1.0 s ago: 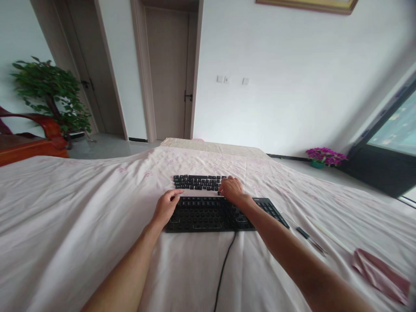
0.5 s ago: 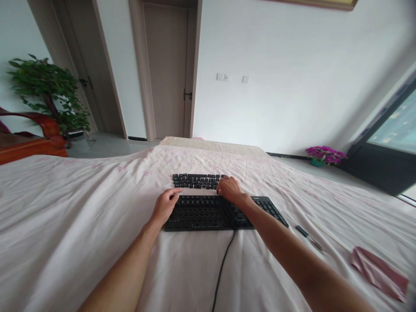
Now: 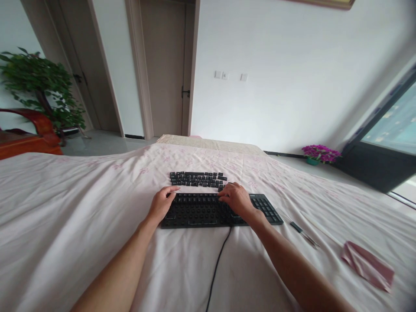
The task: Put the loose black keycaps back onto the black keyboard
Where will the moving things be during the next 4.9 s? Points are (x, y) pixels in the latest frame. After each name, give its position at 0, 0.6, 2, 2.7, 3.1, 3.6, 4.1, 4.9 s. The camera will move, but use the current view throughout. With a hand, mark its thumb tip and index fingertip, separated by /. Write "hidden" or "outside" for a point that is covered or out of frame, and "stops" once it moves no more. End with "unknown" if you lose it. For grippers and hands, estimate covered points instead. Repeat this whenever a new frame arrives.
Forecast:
right hand: (221, 197)/(218, 196) (219, 199)/(218, 200) (223, 186)/(222, 188) (222, 187)/(222, 189) (223, 188)/(221, 189) (218, 189)/(218, 189) unknown

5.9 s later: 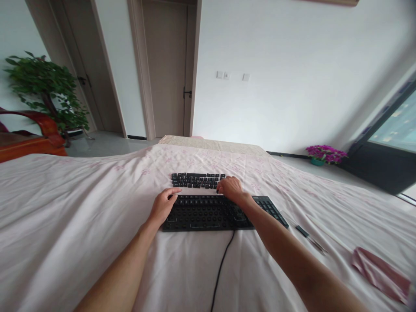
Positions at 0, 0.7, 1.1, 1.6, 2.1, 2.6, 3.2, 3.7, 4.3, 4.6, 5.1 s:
black keycap: (218, 191) (218, 190) (224, 192) (225, 199) (224, 201) (224, 200) hidden hidden hidden hidden hidden
black keycap: hidden hidden hidden hidden hidden hidden hidden hidden (225, 189) (230, 194) (230, 200)
right hand: (221, 190)/(219, 190) (221, 191)/(219, 190) (227, 193)/(224, 192) (227, 202)/(225, 201) (227, 203)/(225, 202) (230, 204)/(226, 206) (233, 191)/(229, 189) (228, 190)/(227, 190) (228, 190)/(227, 190) (232, 195)/(230, 194) (232, 203)/(231, 203)

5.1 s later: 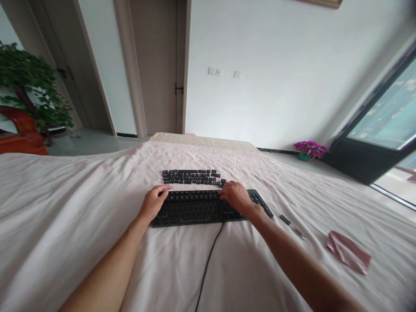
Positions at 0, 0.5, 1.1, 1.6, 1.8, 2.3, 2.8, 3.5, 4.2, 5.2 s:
right hand: (221, 196)/(221, 197) (224, 200)/(222, 202) (258, 193)/(253, 188) (270, 200)/(264, 196) (269, 200)/(264, 196) (266, 200)/(262, 196) (266, 201)/(261, 196) (265, 201)/(261, 197) (237, 183)/(233, 181) (226, 187)/(223, 186)

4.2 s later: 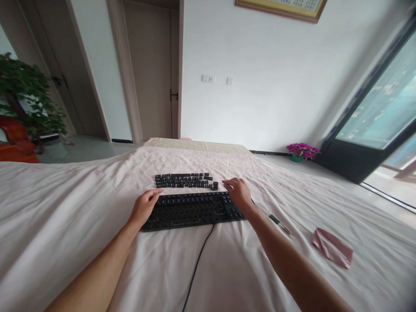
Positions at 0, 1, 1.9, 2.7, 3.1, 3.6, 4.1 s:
black keycap: (213, 188) (212, 187) (215, 185) (213, 194) stops
right hand: (226, 185)/(223, 183) (217, 189)/(215, 189) (219, 187)/(215, 183) (219, 197)/(214, 196) (217, 198)/(216, 201) stops

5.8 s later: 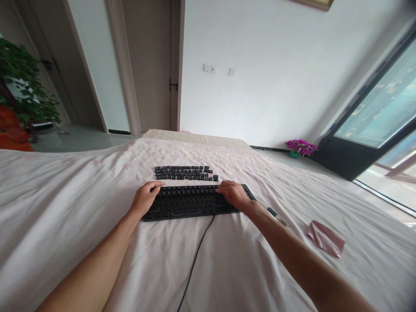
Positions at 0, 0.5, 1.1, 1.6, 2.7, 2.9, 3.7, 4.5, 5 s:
black keycap: hidden hidden hidden (159, 176) (159, 176) (158, 175) (157, 193) stops
left hand: (160, 187)/(164, 184) (159, 188)/(163, 184) (163, 183)/(165, 174) (152, 180)/(155, 174) (143, 189)/(151, 183) stops
right hand: (219, 191)/(217, 194) (226, 194)/(216, 194) (246, 186)/(249, 181) (227, 189)/(224, 181) (162, 171)/(162, 173) (160, 173)/(161, 174) (158, 194)/(156, 195) stops

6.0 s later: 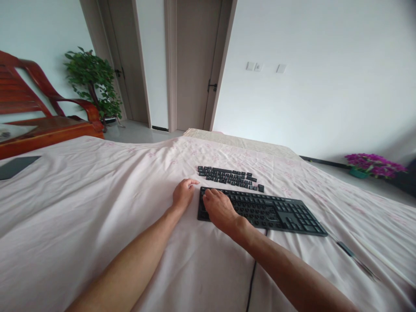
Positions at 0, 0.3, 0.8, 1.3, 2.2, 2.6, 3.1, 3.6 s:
black keycap: (208, 178) (208, 178) (209, 177) (208, 178) (207, 189) (212, 197) stops
right hand: (209, 204)/(205, 204) (211, 199)/(206, 200) (211, 174)/(211, 178) (209, 179)/(208, 178) (209, 190)/(207, 189) (214, 197)/(211, 197) (212, 199)/(210, 200) (217, 204)/(212, 204)

